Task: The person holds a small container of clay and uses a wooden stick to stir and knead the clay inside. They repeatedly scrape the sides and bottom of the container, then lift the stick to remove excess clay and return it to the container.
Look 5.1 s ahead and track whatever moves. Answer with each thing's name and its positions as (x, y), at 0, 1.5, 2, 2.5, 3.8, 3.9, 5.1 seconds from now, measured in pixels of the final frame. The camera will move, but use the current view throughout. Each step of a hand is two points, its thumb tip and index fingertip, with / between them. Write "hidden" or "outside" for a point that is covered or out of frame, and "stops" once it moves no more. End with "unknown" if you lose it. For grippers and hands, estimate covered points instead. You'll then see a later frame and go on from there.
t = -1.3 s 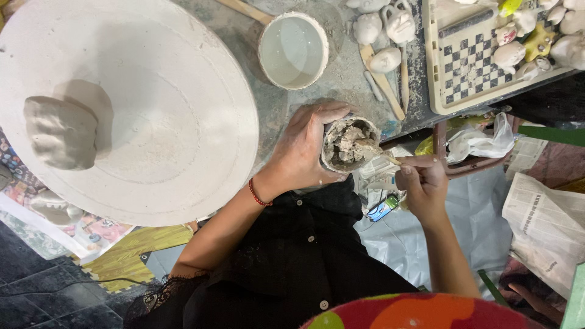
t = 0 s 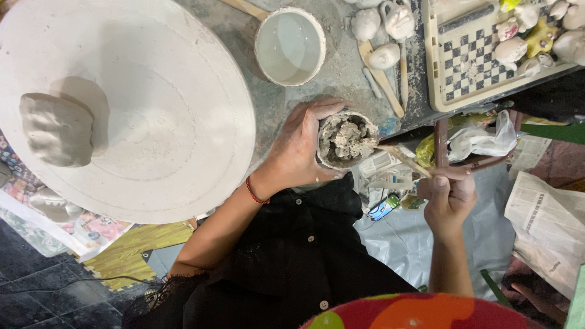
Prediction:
wooden stirring stick: (410, 163) (392, 168) (401, 174) (361, 161) (386, 169) (377, 161) (428, 160)
right hand: (442, 176)/(437, 174) (415, 175)/(408, 178) (430, 185)/(423, 186) (379, 170)/(377, 171) (388, 176)/(381, 170) (380, 171)/(374, 165) (436, 174)/(425, 172)

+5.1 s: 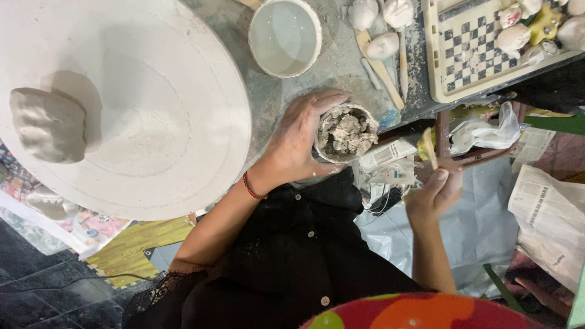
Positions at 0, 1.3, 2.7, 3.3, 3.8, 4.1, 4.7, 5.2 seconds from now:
wooden stirring stick: (431, 154) (375, 178) (384, 172) (372, 171) (356, 157) (383, 158) (388, 138) (359, 125)
left hand: (348, 164)/(343, 97) (340, 162)/(339, 97) (340, 164)/(342, 98) (340, 161)/(340, 96) (345, 161)/(344, 95) (342, 166)/(345, 96) (347, 166)/(341, 93) (342, 162)/(315, 95)
right hand: (440, 168)/(429, 166) (396, 193)/(401, 188) (405, 183)/(406, 171) (384, 184)/(381, 169) (364, 169)/(372, 163) (395, 166)/(402, 162) (425, 181)/(405, 157) (401, 141)/(378, 123)

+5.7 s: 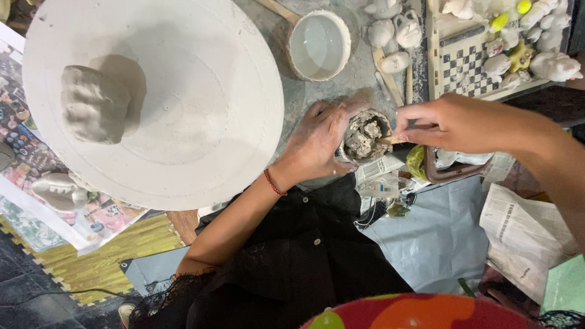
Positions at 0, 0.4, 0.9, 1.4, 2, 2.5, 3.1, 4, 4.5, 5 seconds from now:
wooden stirring stick: (394, 139) (381, 156) (390, 163) (416, 159) (381, 137) (382, 143) (410, 163) (402, 148) (411, 163) (402, 150)
right hand: (395, 141)/(395, 142) (393, 156)/(399, 157) (403, 157)/(404, 163) (430, 175)/(438, 165) (399, 161)/(395, 149) (398, 173)/(395, 158) (425, 188)/(432, 176) (414, 151)/(417, 145) (431, 181)/(435, 179) (421, 151)/(426, 151)

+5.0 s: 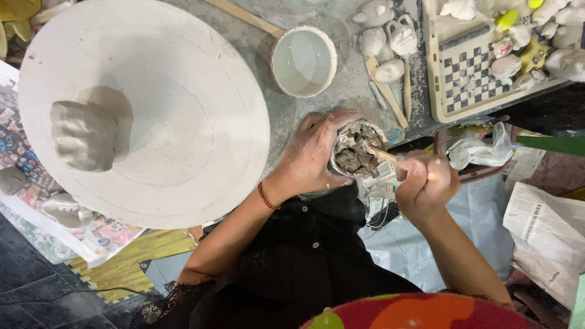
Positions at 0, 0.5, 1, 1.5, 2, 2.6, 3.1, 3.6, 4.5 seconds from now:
wooden stirring stick: (395, 161) (371, 160) (407, 143) (396, 183) (388, 143) (386, 142) (396, 151) (380, 162) (377, 176)
left hand: (355, 180)/(356, 115) (357, 181)/(357, 114) (352, 181)/(352, 111) (358, 178)/(345, 108) (346, 182)/(353, 112) (350, 181)/(361, 117) stops
right hand: (415, 162)/(420, 162) (383, 179)/(386, 183) (438, 136)/(424, 137) (423, 211)/(414, 195) (372, 152)/(388, 145) (439, 149)/(402, 134) (394, 145)/(392, 143) (385, 156)/(392, 173) (387, 170)/(383, 189)

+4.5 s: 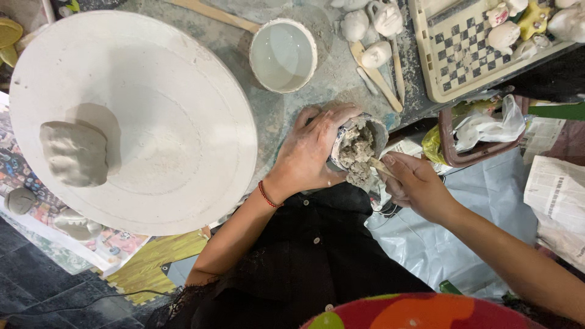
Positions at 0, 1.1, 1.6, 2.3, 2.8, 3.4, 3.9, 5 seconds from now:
wooden stirring stick: (380, 167) (412, 166) (412, 200) (390, 158) (363, 164) (370, 179) (382, 181) (370, 157)
left hand: (351, 174)/(356, 107) (347, 173)/(350, 107) (353, 168)/(347, 105) (356, 174)/(353, 106) (358, 174)/(347, 107) (356, 173)/(349, 111) (356, 172)/(347, 109) (351, 171)/(340, 109)
right hand: (390, 160)/(387, 180) (426, 168)/(428, 184) (428, 212)/(429, 202) (400, 174)/(406, 169) (368, 180)/(373, 172) (367, 184)/(373, 189) (390, 205)/(402, 207) (377, 178)/(384, 177)

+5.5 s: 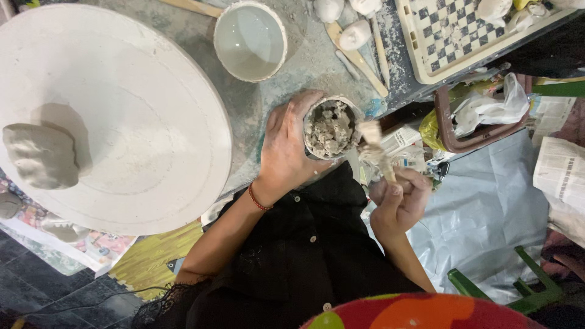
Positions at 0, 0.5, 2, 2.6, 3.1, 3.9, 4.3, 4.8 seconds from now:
wooden stirring stick: (384, 163) (364, 146) (367, 135) (361, 150) (357, 155) (361, 146) (343, 136) (379, 151)
right hand: (392, 185)/(399, 176) (369, 159)/(375, 162) (400, 144)/(402, 133) (371, 147)/(376, 159) (373, 154)/(371, 176) (398, 180)/(386, 164) (368, 159)/(358, 137) (400, 180)/(404, 166)

